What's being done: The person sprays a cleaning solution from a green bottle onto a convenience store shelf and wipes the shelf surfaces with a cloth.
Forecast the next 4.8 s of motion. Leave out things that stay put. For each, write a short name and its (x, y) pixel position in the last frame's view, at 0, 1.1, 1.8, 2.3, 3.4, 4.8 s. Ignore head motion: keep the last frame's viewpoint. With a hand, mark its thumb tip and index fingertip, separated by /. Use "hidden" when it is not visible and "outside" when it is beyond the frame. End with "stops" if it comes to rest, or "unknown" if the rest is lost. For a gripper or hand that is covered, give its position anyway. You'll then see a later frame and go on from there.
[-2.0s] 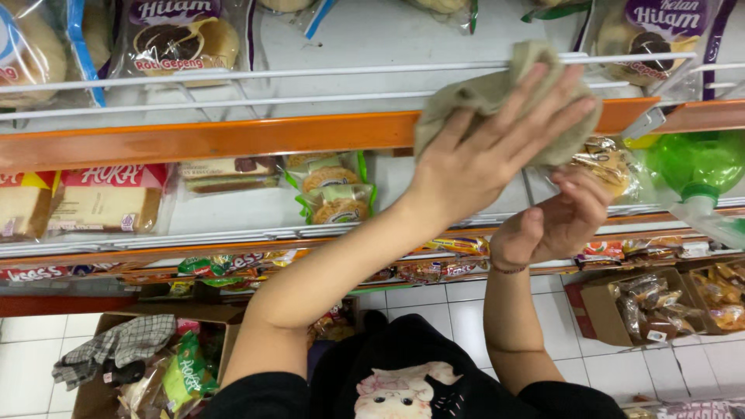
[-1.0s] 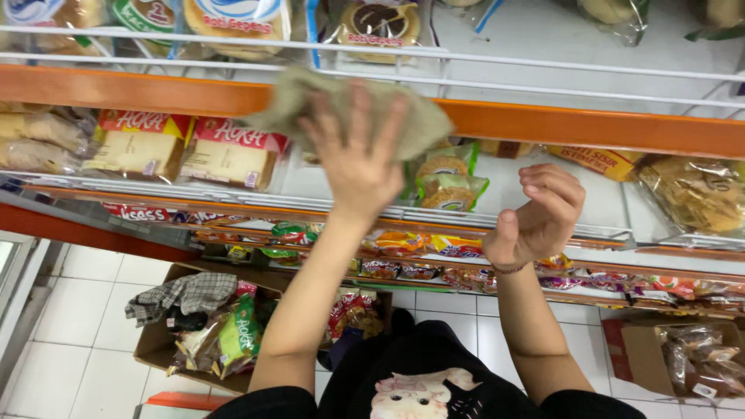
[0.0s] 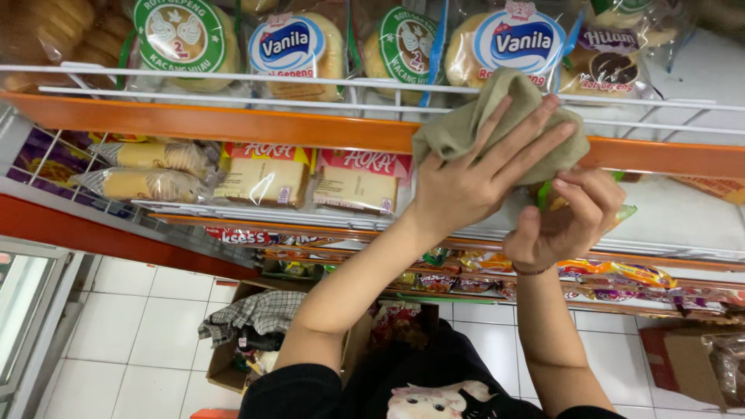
olive green cloth: (501, 128) (209, 132) (62, 128) (55, 128) (410, 148) outside
left hand: (516, 156)/(559, 124) (248, 147)/(234, 106) (101, 118)/(37, 88) (125, 118)/(41, 83) (416, 150)/(454, 125) outside
right hand: (528, 207)/(558, 186) (314, 195)/(318, 138) (229, 164)/(220, 104) (244, 167)/(235, 108) (448, 208)/(490, 184) outside

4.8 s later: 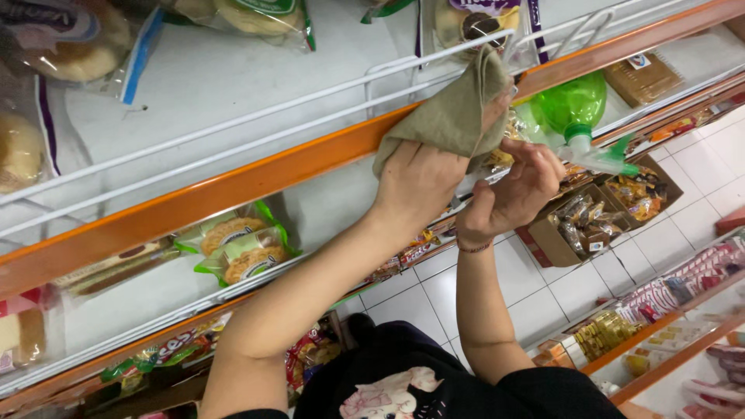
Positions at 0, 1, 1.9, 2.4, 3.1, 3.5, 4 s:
olive green cloth: (452, 114) (353, 245) (426, 232) (378, 255) (409, 237) (273, 295) (404, 244)
left hand: (455, 149)/(483, 104) (353, 255)/(379, 230) (454, 267)/(475, 239) (372, 281)/(364, 245) (418, 253)/(422, 233) (295, 296)/(304, 278) (420, 261)/(421, 242)
right hand: (485, 184)/(536, 154) (448, 265)/(463, 244) (442, 253)/(454, 226) (443, 249)/(443, 231) (446, 241)/(445, 226) (416, 262)/(415, 253) (428, 261)/(428, 251)

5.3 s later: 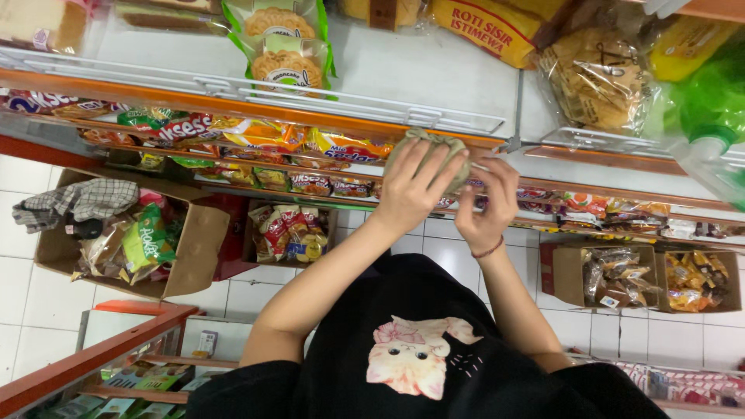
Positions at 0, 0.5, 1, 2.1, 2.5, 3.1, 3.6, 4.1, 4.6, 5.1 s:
olive green cloth: (428, 158) (372, 141) (187, 118) (176, 111) (168, 97) outside outside outside outside outside
left hand: (449, 176)/(464, 150) (400, 158)/(414, 135) (245, 136)/(251, 111) (250, 135)/(241, 99) (232, 149)/(247, 124) (90, 129)/(99, 110) (34, 132)/(31, 112) (22, 136)/outside outside outside
right hand: (469, 186)/(471, 168) (456, 174)/(461, 158) (340, 174)/(337, 159) (276, 181)/(271, 163) (253, 168)/(245, 152) (114, 139)/(95, 122) (46, 138)/(22, 122) outside outside outside

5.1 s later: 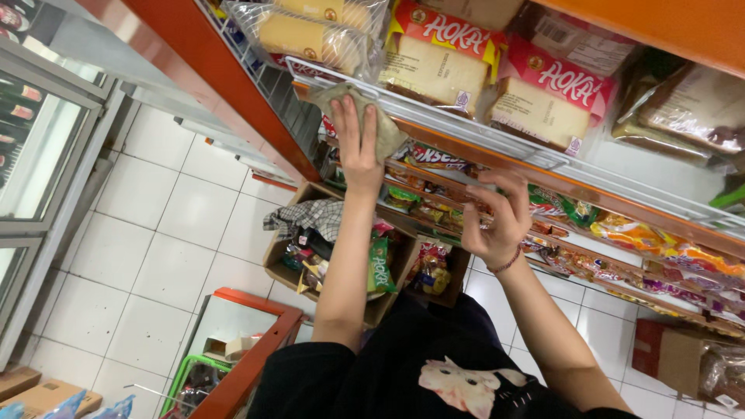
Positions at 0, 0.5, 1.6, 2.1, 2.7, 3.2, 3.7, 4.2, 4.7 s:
olive green cloth: (359, 116) (328, 101) (297, 194) (294, 219) (273, 246) stops
black and white checkered cloth: (307, 218) (307, 218) (307, 218) (298, 192) (313, 192) (318, 215) (329, 204) (336, 220) (337, 204)
left hand: (371, 132)/(373, 104) (355, 123)/(333, 83) (302, 216)/(291, 179) (316, 237)/(292, 211) (318, 212)/(307, 193) (303, 225)/(276, 185) (315, 232)/(316, 234) (290, 213)/(317, 202) (283, 214)/(263, 173)
right hand: (473, 203)/(473, 191) (426, 199)/(424, 187) (353, 200)/(345, 187) (330, 212)/(328, 199) (331, 202)/(333, 189) (336, 195)/(331, 194) (335, 181)/(328, 161) (379, 197)/(371, 203) (396, 185)/(382, 190)

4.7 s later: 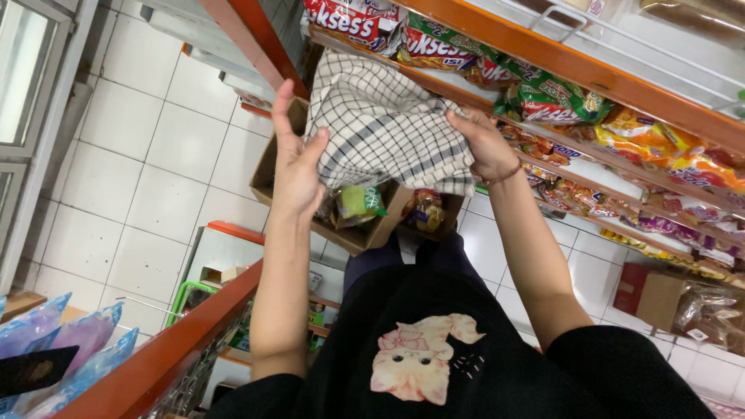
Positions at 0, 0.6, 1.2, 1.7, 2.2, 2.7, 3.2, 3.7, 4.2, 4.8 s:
black and white checkered cloth: (387, 130) (437, 153) (425, 149) (450, 163) (560, 148) hidden hidden hidden hidden hidden
left hand: (329, 135)/(307, 87) (418, 189)/(399, 122) (394, 166)/(389, 127) (437, 136)/(425, 121) (593, 221)/(617, 162) unknown
right hand: (449, 114)/(432, 121) (488, 107)/(456, 112) (508, 106)/(501, 94) (488, 131)/(460, 129) (557, 148)/(515, 125) unknown

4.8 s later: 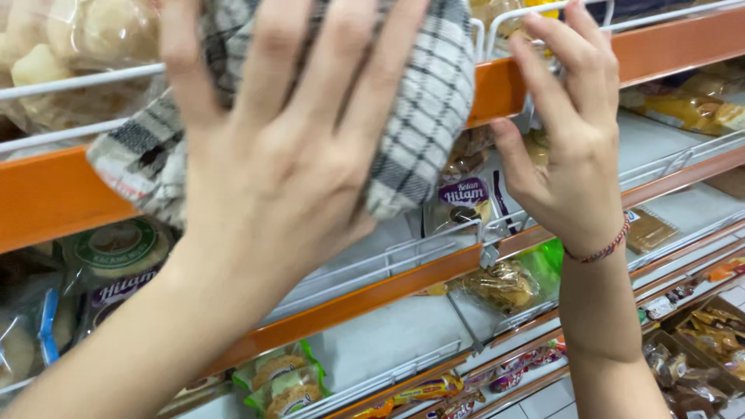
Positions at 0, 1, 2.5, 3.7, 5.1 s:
black and white checkered cloth: (320, 105) (507, 88) hidden hidden hidden
left hand: (364, 142)/(395, 23) (593, 73)/(633, 21) outside unknown
right hand: (495, 114)/(514, 47) (621, 84)/(663, 76) outside unknown

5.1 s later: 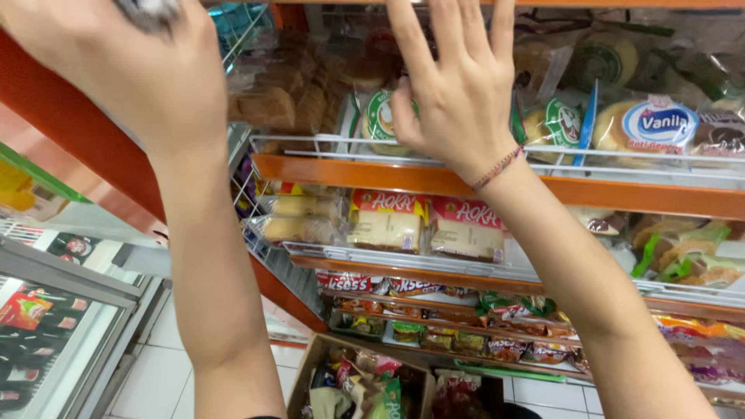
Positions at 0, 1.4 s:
black and white checkered cloth: (151, 12) (322, 200)
left hand: (211, 48)/outside (378, 218)/(349, 195)
right hand: (414, 85)/outside (461, 220)/(456, 213)

